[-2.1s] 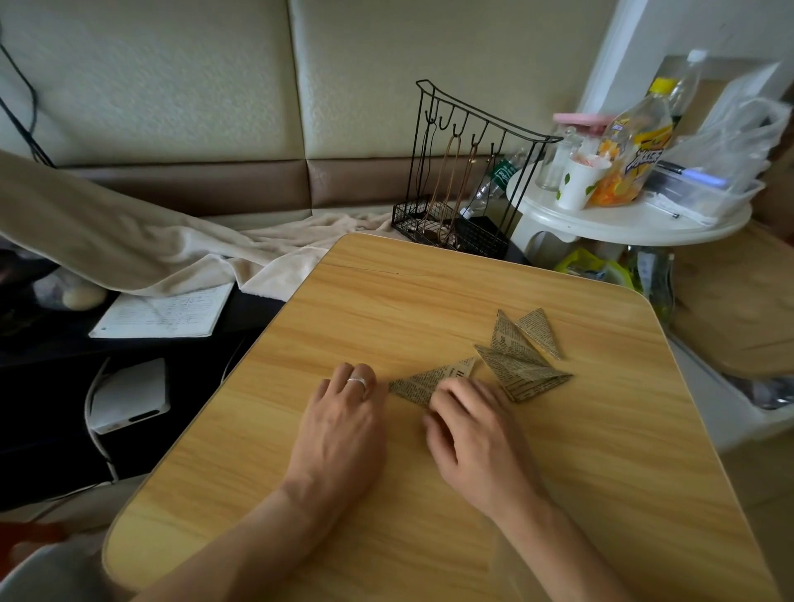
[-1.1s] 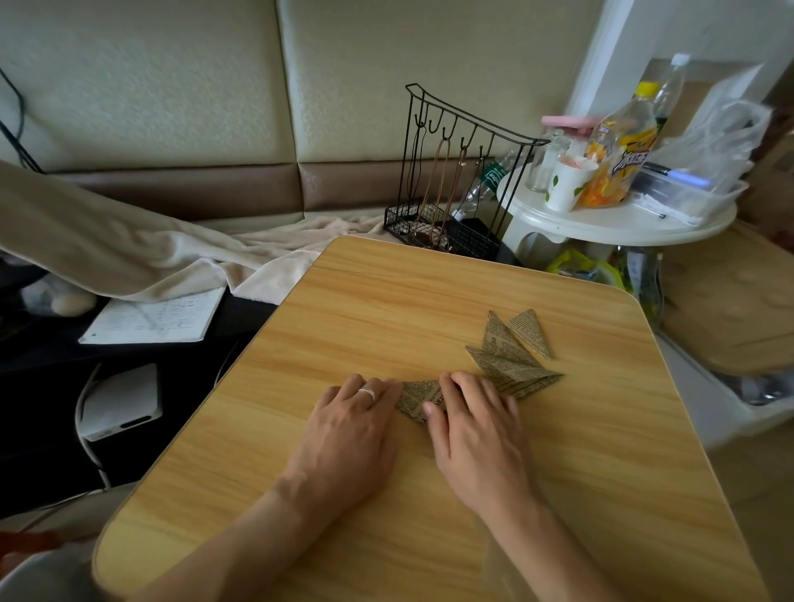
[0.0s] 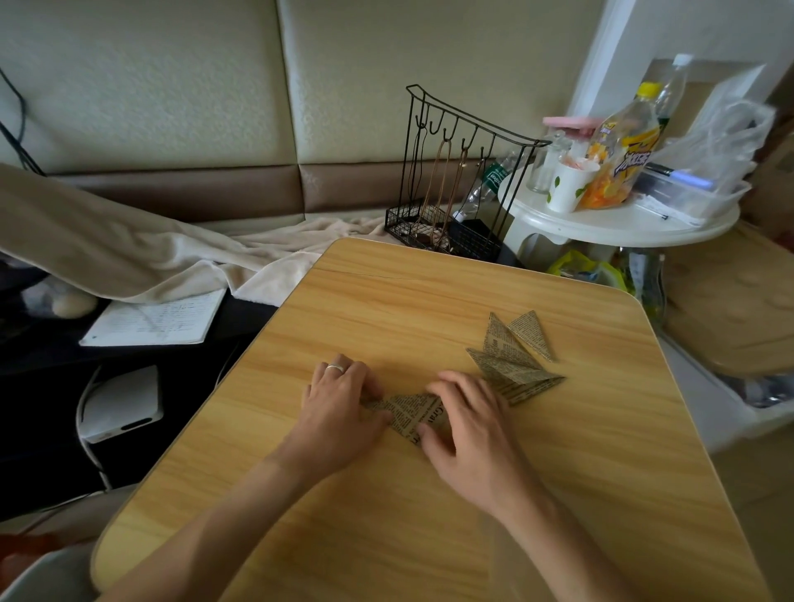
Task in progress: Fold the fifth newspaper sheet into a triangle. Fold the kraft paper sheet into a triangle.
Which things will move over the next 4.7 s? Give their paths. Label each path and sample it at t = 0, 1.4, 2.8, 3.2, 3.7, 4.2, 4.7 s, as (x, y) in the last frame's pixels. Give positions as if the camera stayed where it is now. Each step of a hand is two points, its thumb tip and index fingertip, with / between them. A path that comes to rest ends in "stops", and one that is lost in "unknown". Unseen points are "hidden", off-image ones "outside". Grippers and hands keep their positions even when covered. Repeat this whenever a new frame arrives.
folded newspaper triangle: (413, 413) (521, 382) stops
kraft paper sheet: hidden (543, 540) (442, 454) (423, 427) (413, 393) (421, 397) (412, 415)
stack of kraft paper sheets: (511, 568) (511, 568) (481, 499) (477, 498) stops
left hand: (389, 408)/(380, 385) (416, 393)/(432, 387) (425, 444)/(435, 400) (412, 425)/(416, 398) (395, 369)/(391, 354) (402, 378)/(398, 375) (392, 373)/(399, 382)
right hand: (421, 424)/(428, 397) (556, 370)/(548, 374) (439, 408)/(441, 408) (434, 407)/(441, 411) (446, 382)/(450, 393) (434, 389)/(438, 391) (436, 396)/(426, 380)

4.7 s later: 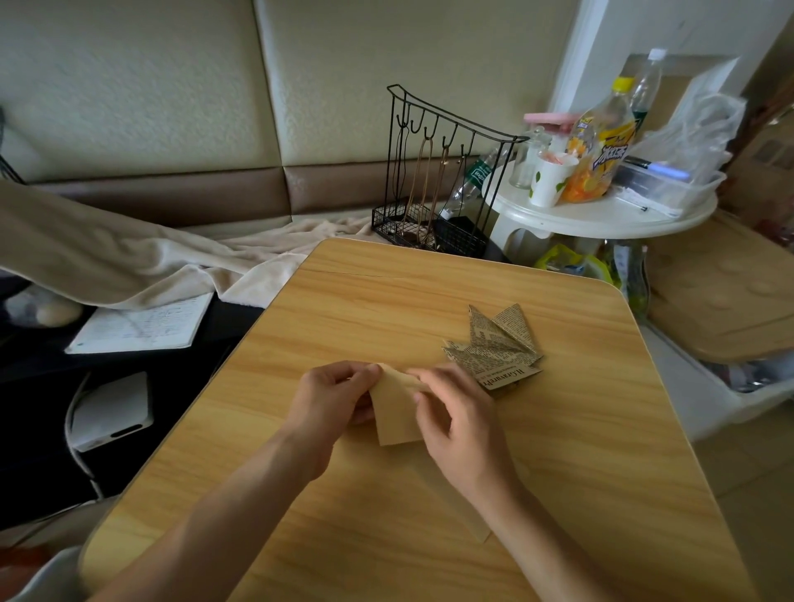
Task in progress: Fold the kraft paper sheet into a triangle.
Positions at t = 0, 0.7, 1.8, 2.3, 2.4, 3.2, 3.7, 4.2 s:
kraft paper sheet: (397, 410) (392, 413) (385, 394) (403, 423) (405, 436) (404, 426) (380, 409) (384, 422)
left hand: (377, 369)/(384, 378) (381, 381)/(393, 388) (373, 364)/(389, 379) (408, 392)/(420, 400) (406, 394)/(419, 404) (390, 386)/(404, 387) (386, 382)/(390, 369) (391, 385)/(399, 370)
right hand: (420, 390)/(410, 374) (421, 390)/(407, 375) (406, 399)/(401, 393) (408, 392)/(423, 367) (405, 394)/(420, 365) (440, 411)/(411, 383) (411, 399)/(407, 397) (400, 402)/(408, 405)

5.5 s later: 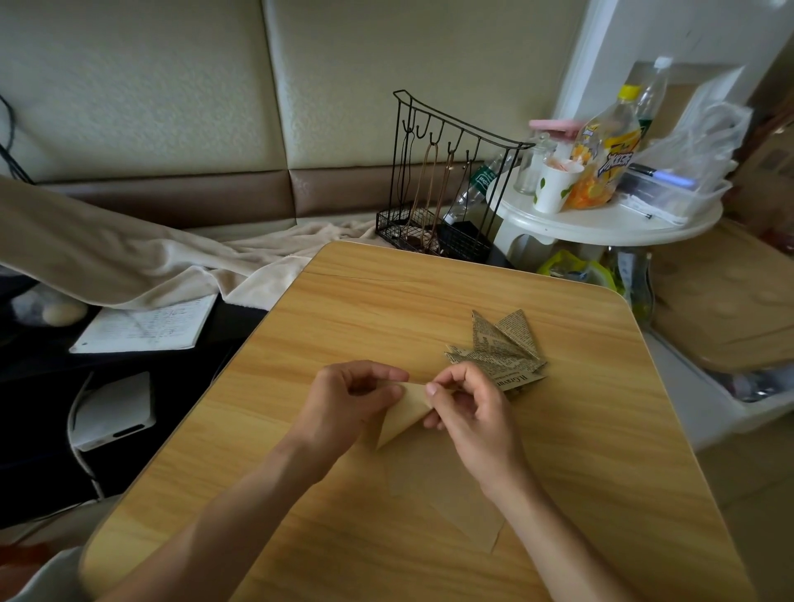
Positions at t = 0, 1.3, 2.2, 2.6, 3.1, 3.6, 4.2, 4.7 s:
right hand: (427, 386)/(434, 387) (420, 387)/(426, 392) (439, 376)/(432, 389) (445, 369)/(441, 395) (434, 379)/(434, 398) (432, 379)/(428, 396) (443, 371)/(443, 405) (438, 376)/(439, 399)

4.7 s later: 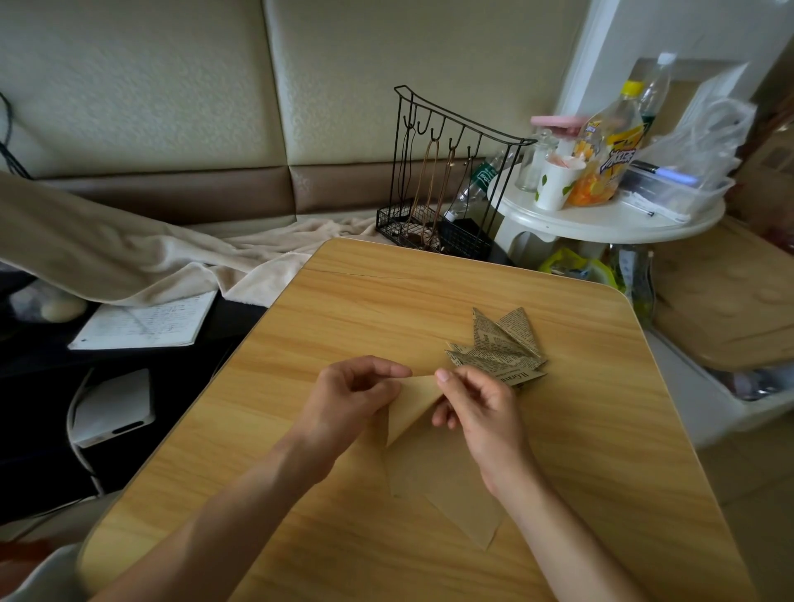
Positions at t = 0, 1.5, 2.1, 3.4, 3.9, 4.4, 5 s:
kraft paper sheet: (408, 402) (411, 400) (409, 389) (410, 376) (406, 370) (406, 369) (393, 400)
left hand: (395, 384)/(406, 377) (395, 382)/(404, 374) (391, 376)/(396, 368) (386, 378)/(391, 370) (388, 379)/(389, 370) (391, 376)/(391, 374) (395, 367)/(394, 382)
right hand: (438, 373)/(440, 397) (429, 376)/(430, 401) (418, 385)/(425, 414) (425, 379)/(436, 412) (425, 380)/(433, 408) (426, 377)/(427, 398) (411, 393)/(414, 410)

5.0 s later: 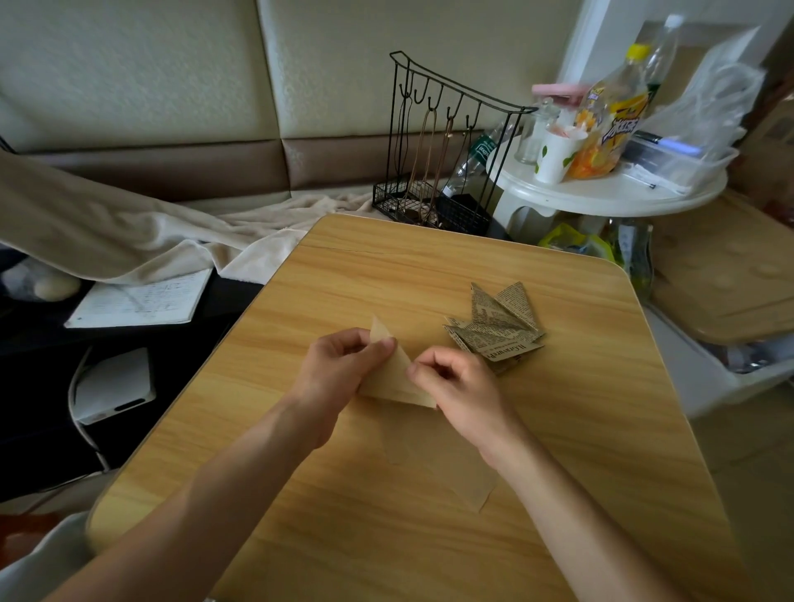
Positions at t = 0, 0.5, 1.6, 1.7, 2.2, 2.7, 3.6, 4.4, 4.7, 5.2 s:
kraft paper sheet: (391, 372) (402, 396) (395, 372) (397, 369) (397, 365) (412, 402) (401, 386) (404, 374) (401, 376) (407, 389)
left hand: (392, 340)/(392, 355) (389, 340)/(390, 348) (378, 334)/(385, 350) (397, 342)/(397, 362) (399, 354)/(396, 359) (411, 385)/(410, 375) (384, 354)/(381, 352) (373, 338)/(376, 345) (371, 339)/(378, 342) (385, 338)/(384, 348)
right hand: (408, 365)/(411, 382) (410, 365)/(412, 377) (418, 357)/(421, 373) (420, 353)/(423, 370) (425, 353)/(425, 366) (422, 356)/(429, 343) (414, 365)/(422, 338) (422, 362)/(409, 345) (420, 361)/(402, 347) (424, 365)/(404, 363)

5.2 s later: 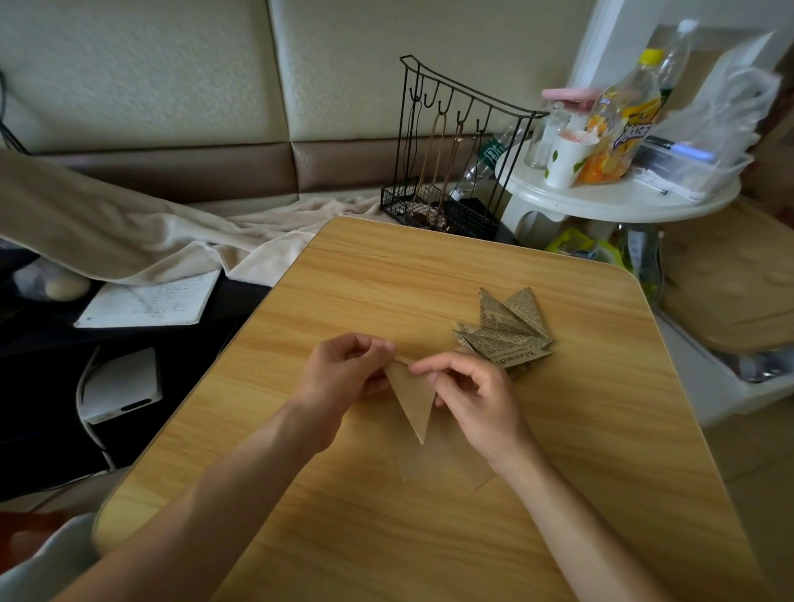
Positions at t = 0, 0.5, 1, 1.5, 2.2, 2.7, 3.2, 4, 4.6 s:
kraft paper sheet: (416, 395) (425, 403) (422, 405) (413, 398) (411, 399) (425, 418) (434, 424) (427, 419) (427, 421)
left hand: (394, 343)/(392, 353) (409, 359)/(405, 355) (407, 357)/(392, 339) (391, 347)/(381, 333) (393, 353)/(384, 340) (404, 366)/(404, 367) (415, 371)/(411, 372) (401, 359)/(405, 372) (405, 364)/(408, 373)
right hand: (432, 371)/(412, 368) (429, 359)/(425, 379) (425, 367)/(423, 381) (420, 366)/(422, 381) (425, 367)/(423, 380) (419, 371)/(420, 382) (423, 368)/(421, 379) (418, 373)/(421, 386) (416, 374)/(419, 389)

